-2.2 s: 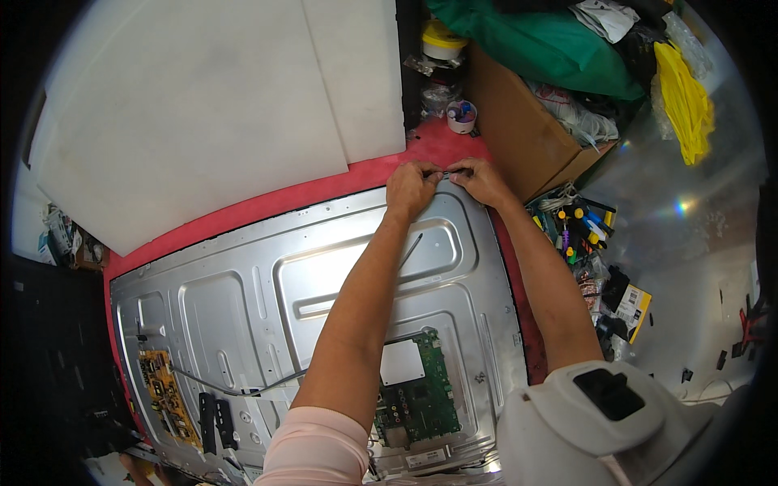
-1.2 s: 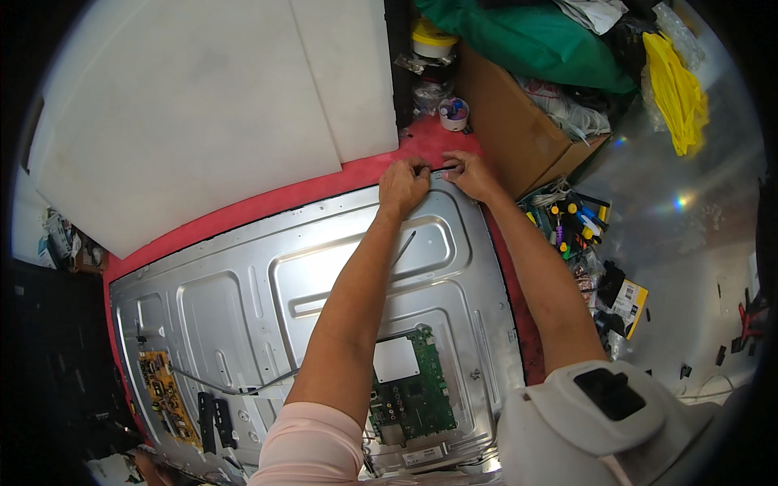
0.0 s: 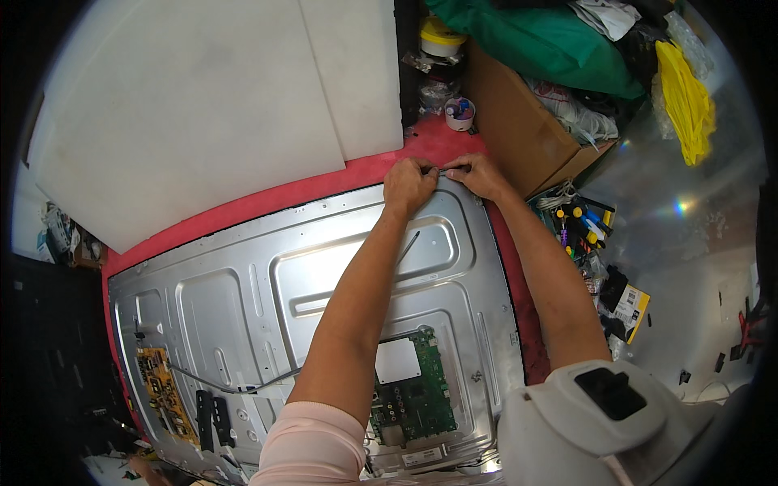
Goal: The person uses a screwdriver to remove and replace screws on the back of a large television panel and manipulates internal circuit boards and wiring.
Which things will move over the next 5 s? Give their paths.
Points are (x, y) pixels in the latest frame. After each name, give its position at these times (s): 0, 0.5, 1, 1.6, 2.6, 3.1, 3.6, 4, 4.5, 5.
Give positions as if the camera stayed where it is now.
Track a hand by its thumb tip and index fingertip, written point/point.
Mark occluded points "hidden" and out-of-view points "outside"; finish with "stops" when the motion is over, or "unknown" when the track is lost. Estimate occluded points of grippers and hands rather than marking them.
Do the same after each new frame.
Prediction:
yellow and black screwdriver: (407, 248) (407, 248) (407, 248) (407, 248) (407, 248) (407, 248) (404, 256) (380, 325) (622, 412) (602, 429)
right hand: (448, 176)/(446, 167) (447, 174)/(446, 167) (447, 174)/(445, 165) (447, 178)/(443, 165) (452, 178)/(447, 163) (431, 298)/(430, 278) (384, 306)/(375, 298) (400, 330)/(388, 315) (623, 415)/(617, 394) (600, 424)/(598, 418)

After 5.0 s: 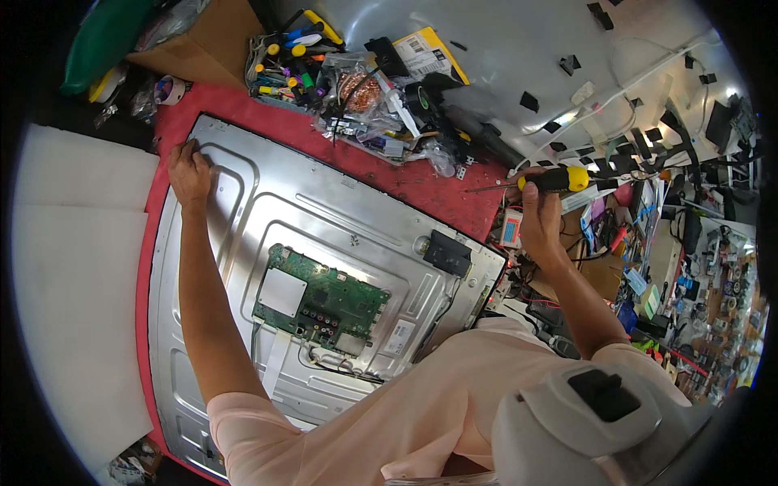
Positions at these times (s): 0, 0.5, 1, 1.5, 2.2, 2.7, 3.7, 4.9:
yellow and black screwdriver: (542, 182) (534, 188) (518, 157) (292, 65) (251, 72) (245, 72) (229, 68) (170, 93)
left hand: (193, 153)/(193, 139) (192, 155)/(189, 140) (192, 152)/(190, 137) (209, 152)/(200, 142) (211, 142)/(206, 142) (208, 142)/(204, 142) (211, 141)/(200, 140) (218, 137)/(187, 135)
right hand: (526, 182)/(521, 176) (521, 189)/(518, 180) (517, 157)/(499, 149) (260, 72)/(256, 72) (220, 81)/(224, 86) (213, 83)/(216, 86) (194, 85)/(199, 86) (160, 126)/(165, 121)

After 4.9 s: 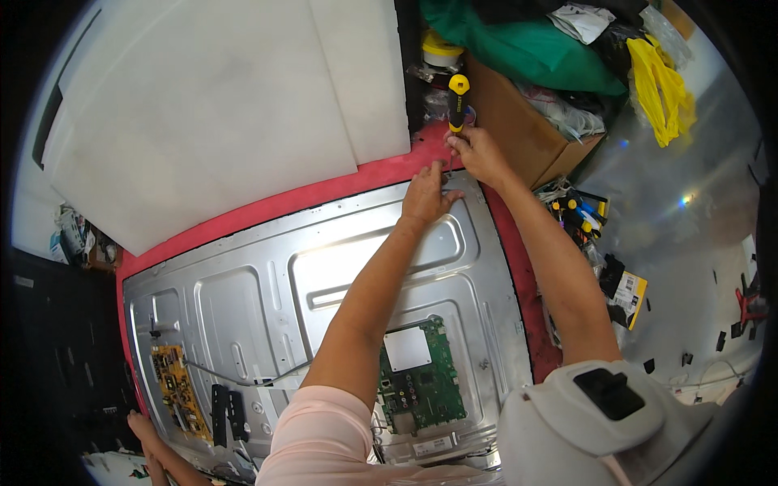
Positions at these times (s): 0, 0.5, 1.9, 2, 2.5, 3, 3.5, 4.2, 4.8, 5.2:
yellow and black screwdriver: (456, 119) (470, 118) (492, 113) (474, 116) (463, 121) (456, 119) (471, 117) (470, 113) (461, 121) (468, 123)
left hand: (462, 195)/(444, 164) (463, 194)/(444, 165) (463, 185)/(452, 164) (453, 186)/(443, 164) (451, 185)/(445, 163) (449, 185)/(444, 165) (455, 183)/(448, 164) (452, 190)/(445, 170) (454, 180)/(446, 170) (453, 184)/(444, 172)
right hand: (446, 140)/(448, 139) (455, 140)/(455, 139) (478, 104)/(512, 74) (463, 112)/(488, 70) (453, 93)/(458, 63) (443, 100)/(448, 55) (453, 97)/(458, 56) (465, 97)/(460, 59) (460, 102)/(461, 56) (465, 105)/(463, 60)

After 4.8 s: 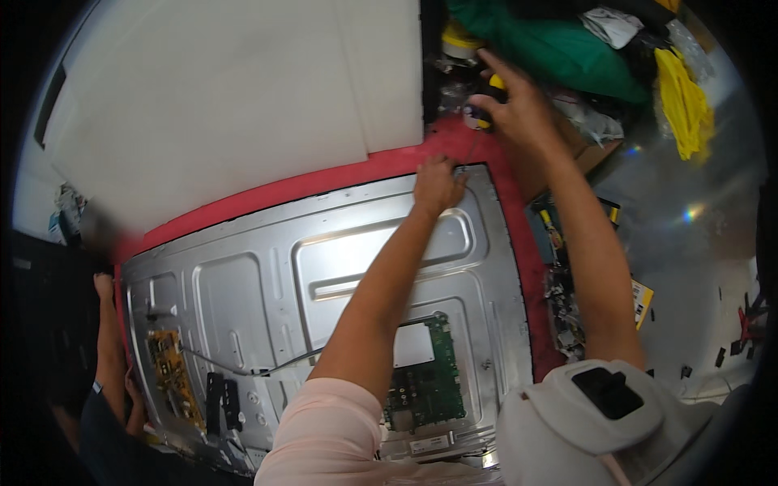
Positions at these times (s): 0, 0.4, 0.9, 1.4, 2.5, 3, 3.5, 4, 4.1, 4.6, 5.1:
yellow and black screwdriver: (485, 115) (494, 118) (489, 117) (488, 116) (480, 114) (609, 319) (547, 426) (545, 387) (549, 388) stops
left hand: (470, 175)/(462, 164) (469, 179)/(461, 167) (472, 190)/(458, 168) (474, 189)/(459, 168) (472, 179)/(460, 166) (469, 171)/(464, 165) (462, 228)/(456, 205) (363, 443)/(359, 428) (351, 458)/(348, 445) outside/(343, 483) outside/(331, 482)
right hand: (486, 96)/(491, 49) (491, 99)/(494, 53) (480, 97)/(491, 49) (471, 96)/(483, 46) (473, 110)/(476, 68) (596, 337)/(621, 337) (539, 442)/(551, 426) (537, 397)/(549, 384) (541, 397)/(555, 384) (528, 414)/(521, 408) (542, 408)/(532, 399)

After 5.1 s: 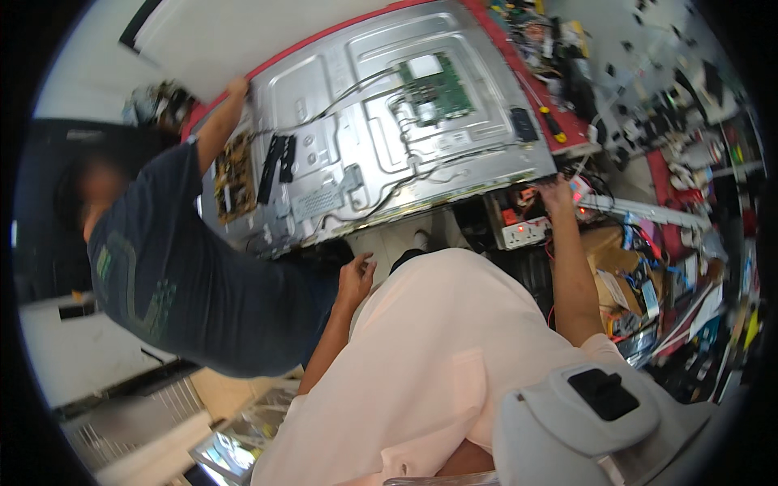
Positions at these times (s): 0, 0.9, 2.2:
left hand: (373, 262)/(371, 255) (315, 240)/(346, 245) (366, 226)/(372, 226)
right hand: (560, 170)/(548, 167) (557, 160)/(554, 165) (547, 149)/(549, 163)

